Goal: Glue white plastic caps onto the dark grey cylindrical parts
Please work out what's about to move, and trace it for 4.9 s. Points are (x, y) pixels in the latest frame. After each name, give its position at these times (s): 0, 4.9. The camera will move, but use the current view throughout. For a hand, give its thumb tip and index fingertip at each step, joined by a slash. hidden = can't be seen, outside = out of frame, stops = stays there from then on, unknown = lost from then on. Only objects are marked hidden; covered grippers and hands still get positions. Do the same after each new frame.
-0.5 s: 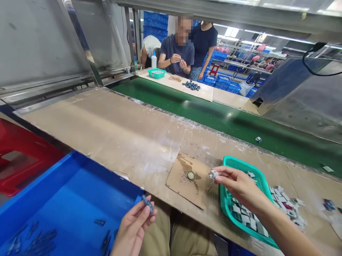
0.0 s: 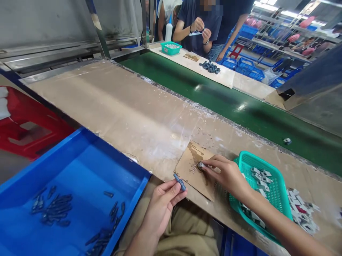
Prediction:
white plastic cap: (200, 165) (304, 152)
dark grey cylindrical part: (180, 182) (301, 151)
left hand: (182, 184)/(182, 182) (145, 196)/(141, 192)
right hand: (204, 166)/(200, 164) (234, 168)/(223, 162)

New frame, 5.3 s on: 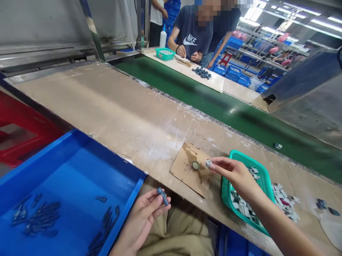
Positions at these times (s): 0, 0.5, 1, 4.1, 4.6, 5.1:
white plastic cap: (209, 164) (193, 165) (198, 192) (277, 143) stops
dark grey cylindrical part: (163, 196) (173, 190) (188, 191) (274, 141) stops
white plastic cap: hidden hidden hidden (229, 166) (195, 166) (209, 178)
dark grey cylindrical part: hidden hidden hidden hidden (171, 190) (182, 187)
left hand: (164, 195)/(164, 193) (172, 188)/(173, 188) (178, 199)/(185, 194) unknown
right hand: (210, 165)/(207, 163) (196, 167)/(195, 164) (200, 189)/(200, 194) (232, 166)/(225, 162) (195, 167)/(194, 164) (210, 174)/(207, 176)

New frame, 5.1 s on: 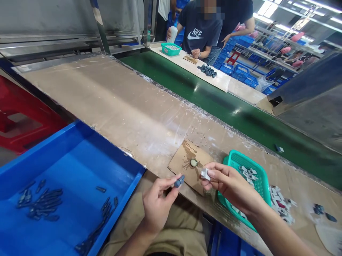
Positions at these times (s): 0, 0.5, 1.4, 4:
white plastic cap: (205, 174) (210, 199) (216, 186) (274, 137)
dark grey cylindrical part: (179, 181) (191, 191) (193, 187) (277, 140)
left hand: (177, 186)/(176, 181) (182, 207)/(194, 204) (199, 190)/(193, 185) (100, 218)/(94, 217)
right hand: (206, 171)/(203, 172) (208, 193)/(205, 190) (215, 194)/(223, 186) (204, 163)/(199, 160)

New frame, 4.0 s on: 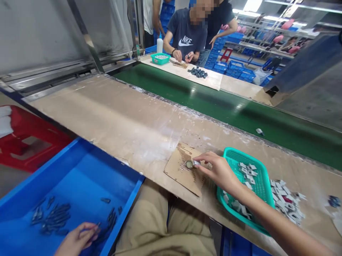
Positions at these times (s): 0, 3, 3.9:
white plastic cap: (196, 163) (270, 139) (270, 139)
dark grey cylindrical part: (97, 228) (266, 139) (266, 139)
white plastic cap: hidden (229, 176) (189, 166)
dark grey cylindrical part: hidden (116, 210) (174, 196)
left hand: (103, 228)/(99, 228) (116, 208)/(115, 197) (171, 192)/(170, 183)
right hand: (197, 164)/(193, 162) (229, 179)/(232, 179) (190, 167)/(192, 166)

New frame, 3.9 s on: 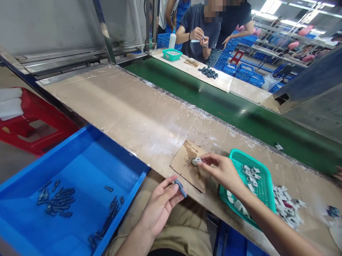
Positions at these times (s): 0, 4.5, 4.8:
white plastic cap: (197, 161) (269, 143) (269, 143)
dark grey cylindrical part: (180, 188) (268, 145) (268, 145)
dark grey cylindrical part: hidden (128, 192) (156, 185)
left hand: (178, 184)/(176, 176) (132, 195)/(128, 189) (157, 183)/(157, 180)

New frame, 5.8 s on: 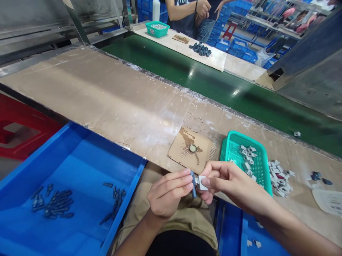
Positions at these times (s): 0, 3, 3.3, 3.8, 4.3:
white plastic cap: (202, 183) (267, 114) stops
dark grey cylindrical part: (193, 183) (263, 112) stops
white plastic cap: hidden (235, 144) (192, 146) (191, 155) (189, 184)
dark grey cylindrical part: hidden hidden (131, 182) (169, 171) (189, 177)
right hand: (201, 183)/(202, 183) (228, 149)/(226, 146) (195, 149)/(192, 147) (198, 154)/(199, 156) (195, 182)/(196, 182)

